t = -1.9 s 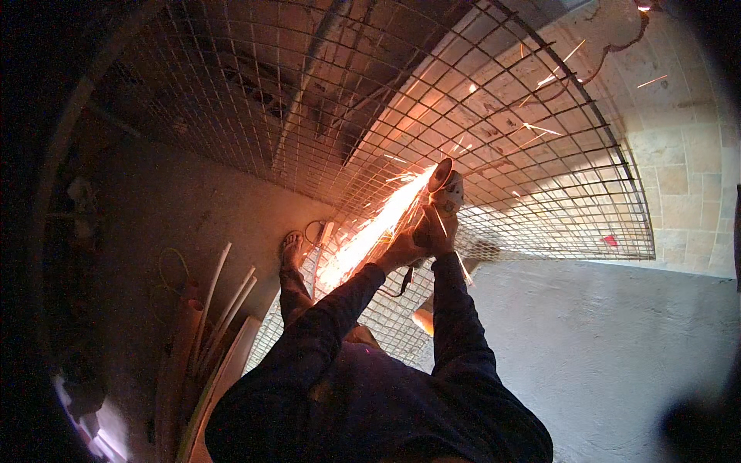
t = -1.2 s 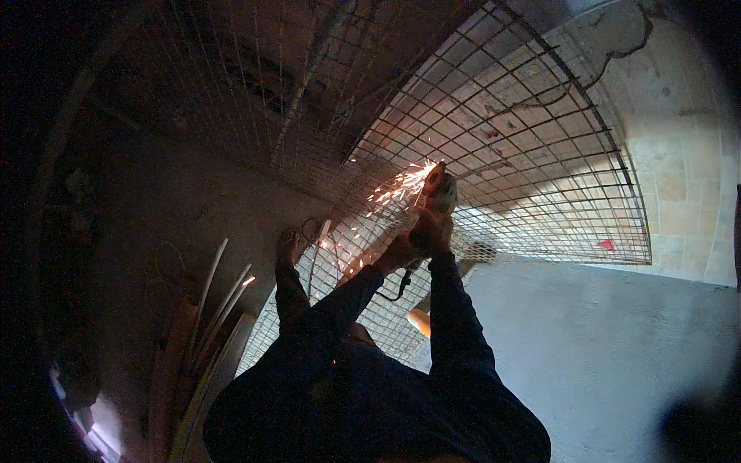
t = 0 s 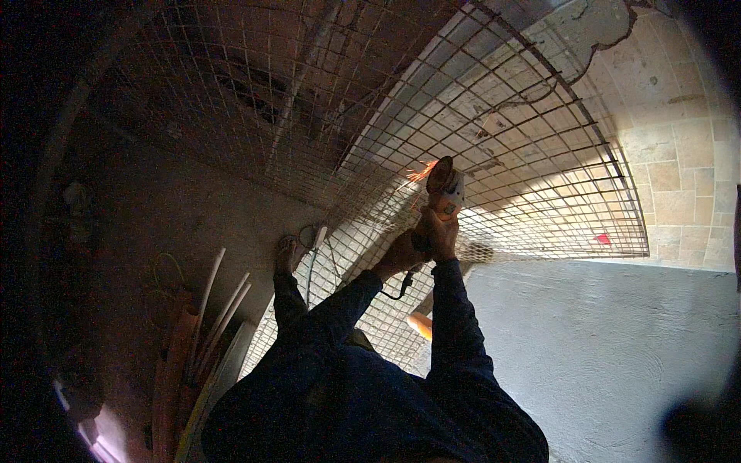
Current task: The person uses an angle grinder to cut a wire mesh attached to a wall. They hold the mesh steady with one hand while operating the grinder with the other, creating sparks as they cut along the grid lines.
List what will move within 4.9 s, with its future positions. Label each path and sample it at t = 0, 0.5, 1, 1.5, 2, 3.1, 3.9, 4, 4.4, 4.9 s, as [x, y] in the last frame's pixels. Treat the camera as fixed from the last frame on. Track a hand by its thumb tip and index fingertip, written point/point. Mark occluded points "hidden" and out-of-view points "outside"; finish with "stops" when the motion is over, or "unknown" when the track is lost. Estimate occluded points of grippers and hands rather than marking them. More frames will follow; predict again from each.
orange and grey angle grinder: [442, 201] [444, 201] [445, 198] [445, 198] [444, 198] [456, 195] [460, 193] [462, 192] [457, 193] [452, 196]
left hand: [434, 254]/[425, 246] [435, 255]/[430, 242] [439, 254]/[432, 235] [436, 252]/[427, 230] [437, 252]/[431, 239] [445, 251]/[436, 240] [448, 247]/[442, 232] [448, 248]/[444, 235] [442, 248]/[435, 231] [445, 254]/[437, 239]
right hand: [426, 208]/[434, 204] [426, 206]/[435, 203] [426, 207]/[432, 203] [428, 207]/[432, 201] [427, 207]/[428, 208] [437, 201]/[447, 198] [438, 201]/[444, 195] [442, 200]/[449, 193] [437, 201]/[442, 196] [435, 204]/[440, 206]

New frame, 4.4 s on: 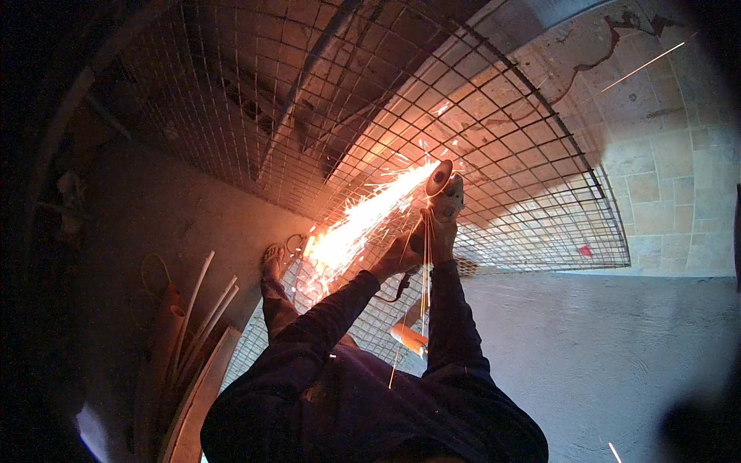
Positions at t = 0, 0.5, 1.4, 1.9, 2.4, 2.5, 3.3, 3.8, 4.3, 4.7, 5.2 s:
orange and grey angle grinder: [443, 204] [438, 206] [453, 201] [456, 200] [456, 201] [457, 201] [454, 200] [454, 230] [463, 272] [448, 293] [439, 291]
left hand: [427, 256]/[421, 239] [430, 262]/[422, 248] [439, 256]/[433, 237] [443, 255]/[438, 235] [441, 253]/[442, 234] [442, 251]/[443, 232] [443, 257]/[435, 247] [434, 282]/[425, 266] [409, 296]/[400, 270] [381, 309]/[371, 289] [360, 113]/[346, 80]
right hand: [424, 210]/[429, 206] [422, 214]/[426, 216] [434, 205]/[439, 204] [436, 204]/[440, 202] [436, 206]/[439, 204] [435, 206]/[442, 201] [430, 211]/[435, 210] [436, 234]/[441, 231] [449, 274]/[449, 273] [438, 294]/[438, 291] [427, 290]/[428, 288]

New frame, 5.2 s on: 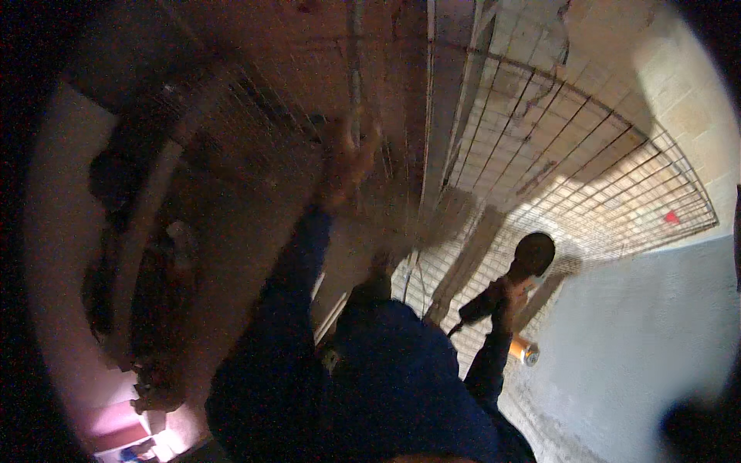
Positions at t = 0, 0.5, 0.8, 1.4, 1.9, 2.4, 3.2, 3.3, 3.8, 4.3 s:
orange and grey angle grinder: [514, 281] [499, 294] [495, 291] [510, 302] [548, 307] [583, 297] [582, 292] [581, 290] [572, 290] [524, 311]
large wire mesh panel: [409, 166] [428, 164] [458, 161] [448, 177] [430, 169] stops
left hand: [379, 132]/[364, 112] [352, 77]/[340, 64] [348, 79]/[341, 67] [381, 89]/[378, 79] [429, 285]/[426, 284] [394, 266]/[389, 271] [409, 309]/[403, 319] [403, 311]/[397, 322] [374, 254]/[368, 251] [339, 214]/[337, 216]
right hand: [500, 280]/[505, 279] [485, 291]/[485, 294] [476, 289]/[476, 296] [499, 295]/[497, 301] [538, 303]/[535, 304] [582, 291]/[575, 294] [585, 287]/[577, 288] [580, 286]/[574, 286] [567, 288]/[563, 288] [520, 307]/[516, 306]

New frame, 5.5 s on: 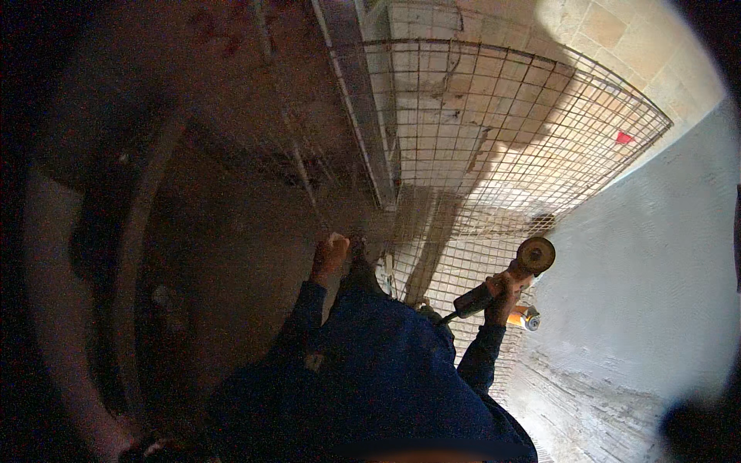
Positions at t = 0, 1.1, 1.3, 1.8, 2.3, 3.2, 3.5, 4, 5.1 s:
orange and grey angle grinder: [511, 280] [447, 178] [443, 166] [453, 173] [443, 172] [460, 206] [462, 219] [463, 241] [479, 266]
large wire mesh panel: [384, 164] [384, 164] [384, 164] [384, 164] [377, 159] [341, 173] [332, 169] [323, 143] [385, 186]
left hand: [348, 241]/[344, 242] [443, 236]/[438, 210] [447, 223]/[443, 197] [341, 111]/[334, 99] [322, 42]/[314, 44] [333, 46]/[327, 44] [328, 46]/[321, 41] [309, 123]/[299, 114] [362, 178]/[367, 188]
right hand: [506, 276]/[501, 277] [420, 183]/[435, 175] [417, 169]/[431, 163] [432, 179]/[442, 174] [423, 179]/[436, 171] [438, 211]/[451, 207] [440, 224]/[453, 220] [446, 242]/[454, 244] [458, 271]/[470, 267]

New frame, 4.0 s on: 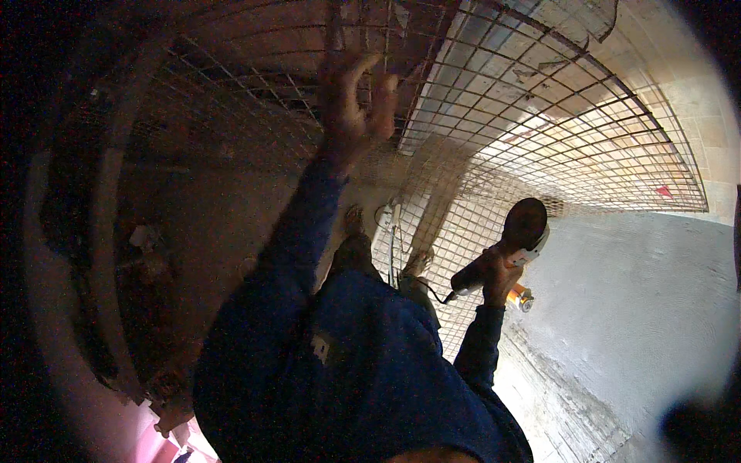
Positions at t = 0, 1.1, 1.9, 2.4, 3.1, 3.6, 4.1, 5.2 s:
orange and grey angle grinder: [512, 250] [518, 275] [521, 271] [511, 271] [521, 250] [516, 222] [520, 176] [526, 159]
large wire mesh panel: [405, 119] [421, 142] [409, 171] [424, 135] [426, 123] stops
left hand: [388, 82]/[373, 64] [400, 131]/[400, 140] [399, 170]/[390, 164] [420, 148]/[395, 129] [436, 271]/[431, 256] [470, 282]/[473, 243] [508, 220]/[501, 193] [513, 209]/[505, 188]
right hand: [497, 247]/[501, 247] [498, 276]/[508, 272] [505, 271]/[513, 268] [489, 274]/[497, 270] [504, 254]/[507, 250] [498, 221]/[508, 217] [500, 175]/[513, 169] [511, 163]/[525, 159]

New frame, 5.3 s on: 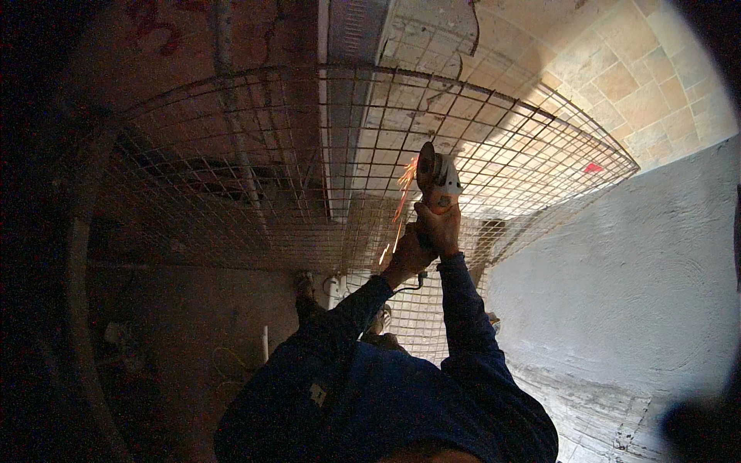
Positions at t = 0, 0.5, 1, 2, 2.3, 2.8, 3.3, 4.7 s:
orange and grey angle grinder: [437, 196] [437, 193] [438, 194] [440, 193] [440, 193] [452, 184] stops
left hand: [438, 244]/[431, 230] [442, 245]/[431, 227] [446, 248]/[434, 233] [448, 247]/[437, 235] [451, 247]/[434, 226] [454, 242]/[439, 220] [452, 236]/[435, 218] [459, 235]/[440, 216]
right hand: [419, 204]/[432, 195] [419, 200]/[430, 194] [423, 202]/[430, 198] [422, 204]/[432, 196] [422, 202]/[435, 194] [429, 197]/[442, 186] [427, 191]/[441, 181] [430, 188]/[439, 184]

